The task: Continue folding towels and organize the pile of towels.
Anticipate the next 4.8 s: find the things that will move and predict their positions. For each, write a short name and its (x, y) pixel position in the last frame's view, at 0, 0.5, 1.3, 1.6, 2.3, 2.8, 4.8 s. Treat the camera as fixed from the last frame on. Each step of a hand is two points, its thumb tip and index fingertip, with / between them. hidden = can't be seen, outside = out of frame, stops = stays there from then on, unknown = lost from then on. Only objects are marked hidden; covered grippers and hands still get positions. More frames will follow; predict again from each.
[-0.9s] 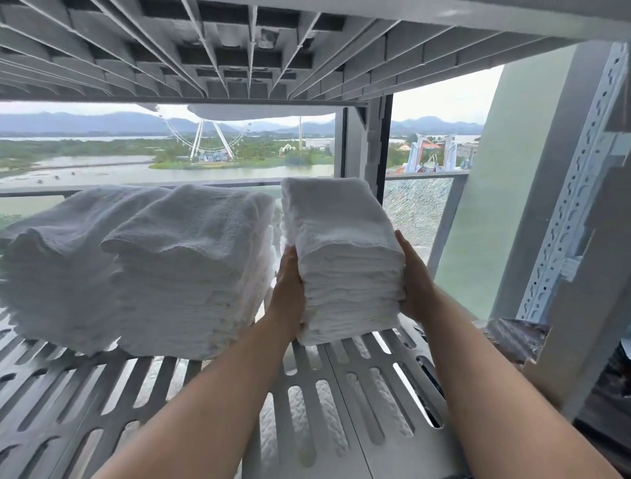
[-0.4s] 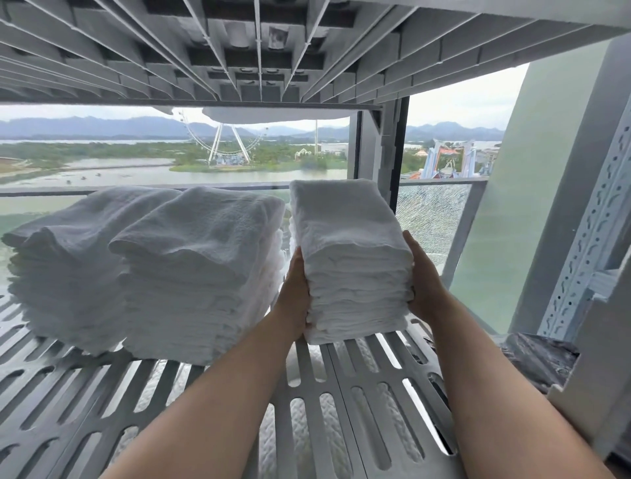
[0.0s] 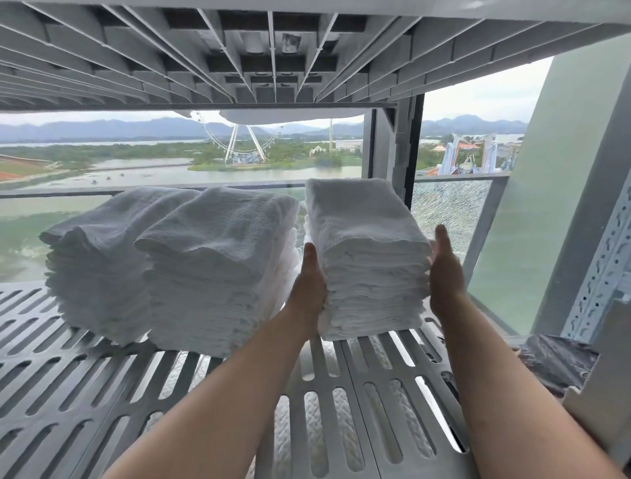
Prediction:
stack of folded white towels: (219, 270) (219, 270) (234, 269) (245, 267) (258, 267) (264, 265) (275, 266)
stack of folded white towels: (104, 265) (104, 265) (104, 265) (104, 265) (104, 265) (104, 265) (118, 272)
left hand: (311, 243)/(347, 256) (169, 257)/(193, 263) (189, 279)/(221, 283) (185, 251)/(218, 258) (215, 249)/(237, 256) (219, 249)/(241, 253) unknown
right hand: (440, 225)/(409, 245) (325, 223)/(330, 216) (216, 227)/(236, 233) (223, 225)/(238, 237) (228, 228)/(244, 232) (230, 268)/(244, 243) (104, 236)/(132, 238)

